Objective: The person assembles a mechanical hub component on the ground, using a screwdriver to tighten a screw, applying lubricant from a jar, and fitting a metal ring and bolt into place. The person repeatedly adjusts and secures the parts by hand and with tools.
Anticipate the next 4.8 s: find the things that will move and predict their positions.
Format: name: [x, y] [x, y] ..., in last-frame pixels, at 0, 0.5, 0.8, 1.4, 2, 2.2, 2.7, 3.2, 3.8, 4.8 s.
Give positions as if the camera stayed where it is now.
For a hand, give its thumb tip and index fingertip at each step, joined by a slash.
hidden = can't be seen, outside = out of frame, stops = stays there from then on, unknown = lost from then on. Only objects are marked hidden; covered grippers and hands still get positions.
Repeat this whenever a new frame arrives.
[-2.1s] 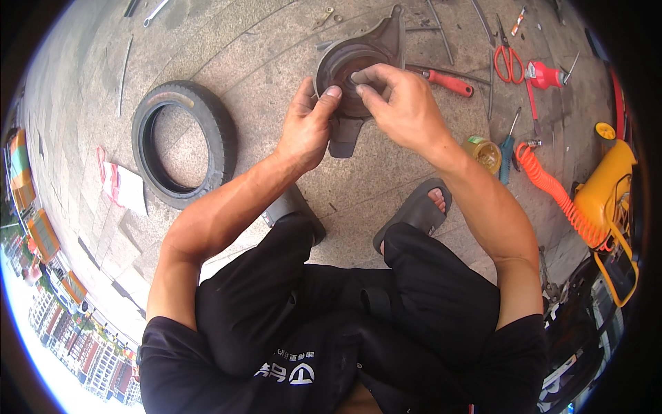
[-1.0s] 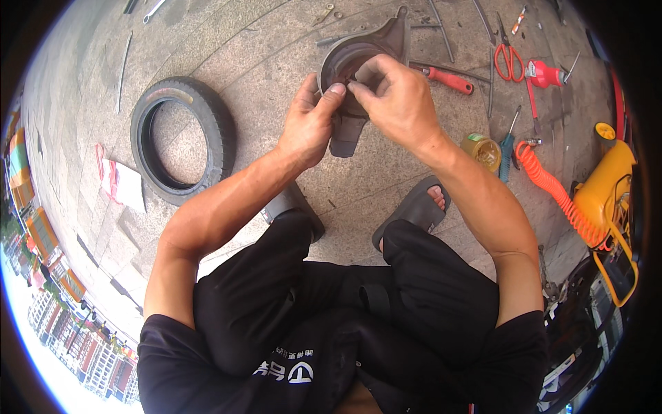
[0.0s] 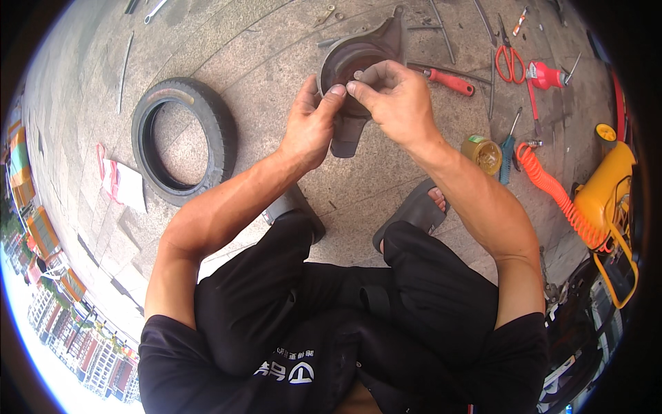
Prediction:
left hand: [340, 87]/[340, 74] [342, 86]/[339, 75] [341, 84]/[340, 72] [337, 85]/[336, 69] [337, 87]/[335, 71] [338, 88]/[336, 73] [337, 90]/[334, 78] [336, 86]/[334, 74] [341, 88]/[336, 75] [340, 102]/[332, 74]
right hand: [351, 85]/[362, 82] [355, 80]/[364, 82] [357, 71]/[365, 72] [355, 74]/[363, 78] [358, 74]/[363, 79] [354, 81]/[359, 86] [351, 86]/[354, 85] [348, 92]/[348, 87] [354, 92]/[354, 85] [346, 91]/[347, 85]

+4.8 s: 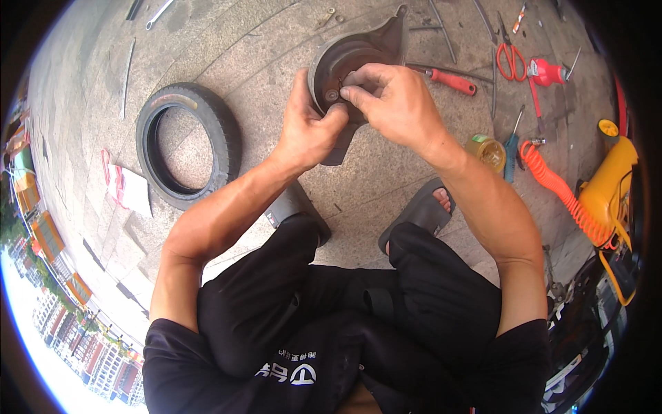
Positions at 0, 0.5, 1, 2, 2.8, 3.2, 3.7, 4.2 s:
metal drum brake hub housing: [352, 75] [357, 89] [362, 97] [363, 98] [362, 93] [351, 79] [359, 111] [352, 118]
left hand: [342, 105]/[334, 77] [343, 111]/[339, 77] [344, 119]/[344, 81] [360, 111]/[349, 82] [360, 110]/[348, 79] [349, 97]/[335, 67] [350, 92]/[340, 65] [353, 106]/[355, 93]
right hand: [348, 94]/[349, 87] [389, 74]/[397, 60] [382, 79]/[392, 69] [386, 79]/[392, 72] [386, 68]/[407, 49] [388, 81]/[389, 68] [380, 108]/[373, 97] [373, 116]/[368, 99]

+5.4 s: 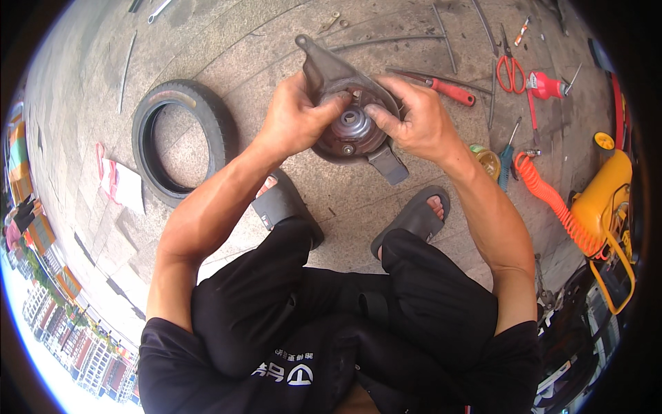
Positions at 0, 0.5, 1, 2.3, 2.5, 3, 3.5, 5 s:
metal drum brake hub housing: [351, 117] [353, 119] [351, 120] [351, 100] [358, 112] [356, 121] [364, 123] [351, 131]
left hand: [347, 98]/[343, 85] [351, 105]/[348, 89] [349, 105]/[347, 91] [361, 118]/[357, 87] [358, 119]/[360, 95] [351, 114]/[351, 93] [362, 130]/[368, 108] [347, 123]/[345, 102]
right hand: [372, 108]/[374, 82] [377, 114]/[379, 83] [378, 116]/[380, 83] [383, 108]/[382, 66] [382, 103]/[377, 70] [401, 94]/[404, 66] [395, 126]/[394, 96] [428, 111]/[428, 91]

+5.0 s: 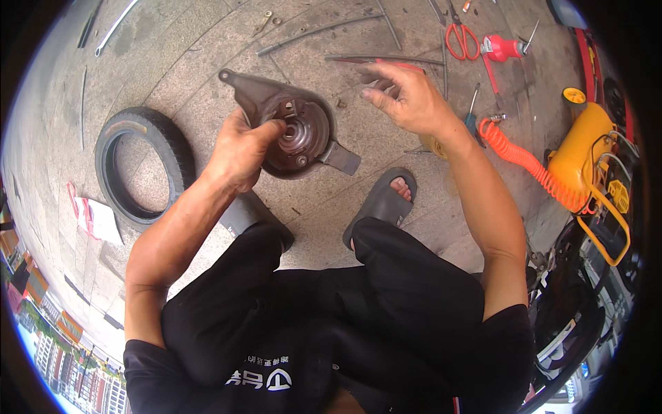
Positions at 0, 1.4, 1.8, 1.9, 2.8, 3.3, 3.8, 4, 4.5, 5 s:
metal drum brake hub housing: [292, 129] [280, 153] [223, 143] [218, 134] [225, 135] [226, 146] [232, 151] [272, 151] [311, 158] [309, 181]
dark-handled screwdriver: hidden [373, 125] [360, 125] [364, 126] [359, 116] [357, 123] [358, 134] [356, 127] [391, 147] [399, 156]
left hand: [285, 122]/[282, 101] [264, 118]/[292, 101] [255, 91]/[288, 95] [263, 94]/[284, 119] [281, 112]/[304, 99] [276, 92]/[299, 99] [283, 107]/[296, 85] [267, 112]/[300, 84] [301, 132]/[301, 98] [312, 159]/[322, 105]
right hand: [370, 94]/[368, 73] [393, 145]/[391, 119] [390, 147]/[385, 120] [394, 148]/[388, 121] [388, 144]/[375, 120] [394, 149]/[377, 122] [380, 150]/[365, 134] [374, 145]/[366, 125] [382, 145]/[373, 128] [387, 165]/[374, 152]

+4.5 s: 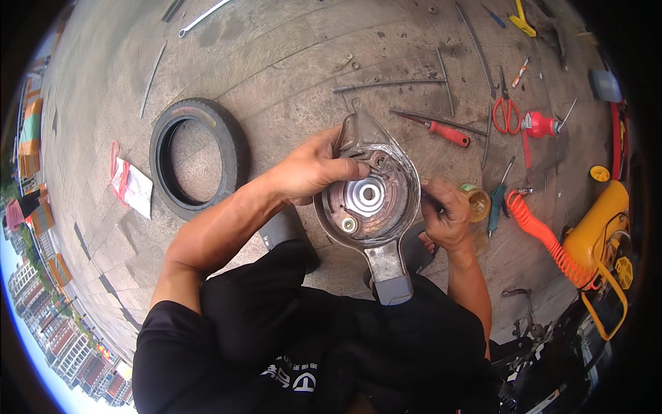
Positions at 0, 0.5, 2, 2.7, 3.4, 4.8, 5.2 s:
metal drum brake hub housing: [367, 194] [364, 211] [369, 116] [361, 106] [349, 107] [327, 124] [330, 134]
dark-handled screwdriver: [430, 201] [434, 209] [404, 150] [374, 138] [391, 147] [428, 154] [418, 167]
left hand: [366, 171]/[369, 143] [372, 194]/[387, 154] [358, 133]/[356, 78] [348, 121]/[346, 78] [341, 119]/[334, 77] [320, 112]/[311, 91] [326, 121]/[321, 106]
right hand: [423, 197]/[420, 181] [423, 215]/[416, 201] [433, 184]/[420, 156] [396, 171]/[383, 144] [396, 153]/[383, 137] [422, 170]/[422, 161] [412, 174]/[418, 164]

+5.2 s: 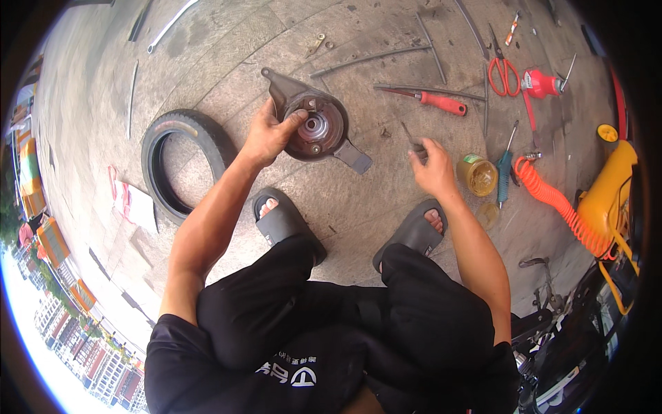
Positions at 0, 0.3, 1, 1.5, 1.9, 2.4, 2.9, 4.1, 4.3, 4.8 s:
metal drum brake hub housing: [312, 123] [321, 131] [287, 130] [291, 127] [285, 119] [285, 113] [295, 101] [276, 106] [257, 117] [205, 123]
dark-handled screwdriver: [414, 144] [399, 139] stops
left hand: [305, 111]/[298, 95] [314, 119]/[308, 103] [280, 119]/[271, 106] [282, 115]/[277, 103] [272, 108]/[269, 99] [271, 103]/[268, 94] [275, 99]/[273, 90] [254, 97]/[275, 92] [242, 101]/[266, 98] [207, 102]/[220, 98]
right hand: [409, 151]/[414, 140] [373, 95]/[376, 87] [372, 45]/[373, 38] [363, 45]/[363, 37] [361, 52]/[365, 45] [303, 105]/[302, 95] [307, 101]/[309, 87] [281, 117]/[290, 98] [251, 139]/[271, 111] [360, 68]/[360, 65]

